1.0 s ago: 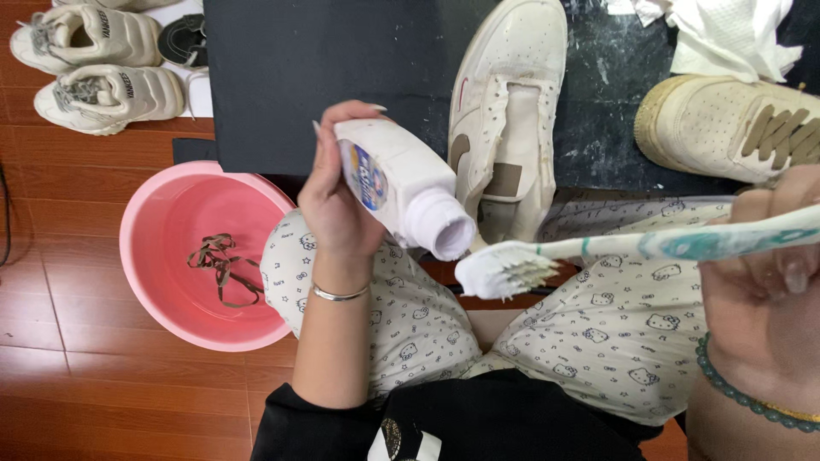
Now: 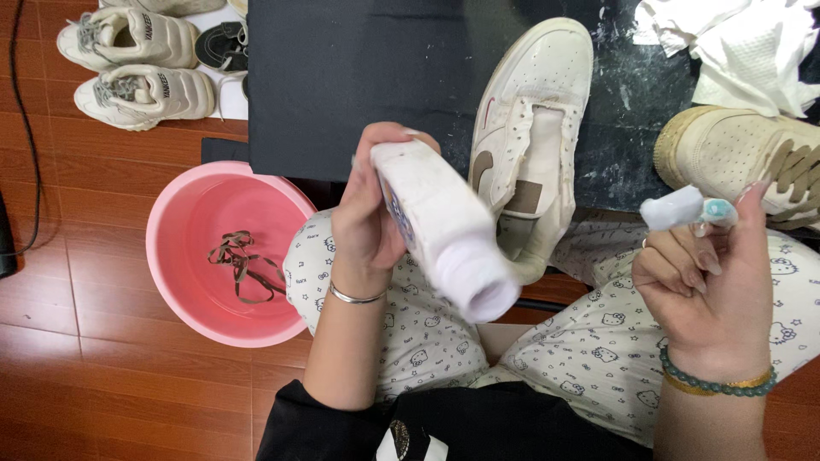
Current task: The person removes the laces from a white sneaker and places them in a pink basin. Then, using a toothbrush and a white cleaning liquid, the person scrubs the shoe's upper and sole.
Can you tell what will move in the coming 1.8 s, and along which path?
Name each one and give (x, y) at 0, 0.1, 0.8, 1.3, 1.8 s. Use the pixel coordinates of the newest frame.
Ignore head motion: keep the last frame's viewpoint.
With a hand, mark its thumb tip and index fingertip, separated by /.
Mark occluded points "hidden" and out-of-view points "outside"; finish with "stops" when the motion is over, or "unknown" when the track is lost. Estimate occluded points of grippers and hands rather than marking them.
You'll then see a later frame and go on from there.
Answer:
white cleaner bottle: (439, 224) (428, 170) (374, 85) (370, 92) (370, 92)
white and teal toothbrush: (707, 211) (714, 208) (755, 213) (761, 203) (805, 220)
left hand: (371, 177)/(401, 137) (365, 194)/(397, 129) (399, 101)/(361, 84) (406, 177)/(366, 158) (491, 259)/(491, 240)
right hand: (767, 192)/(721, 252) (766, 193)/(721, 248) (799, 198)/(742, 252) (810, 210)/(756, 268) outside/(784, 284)

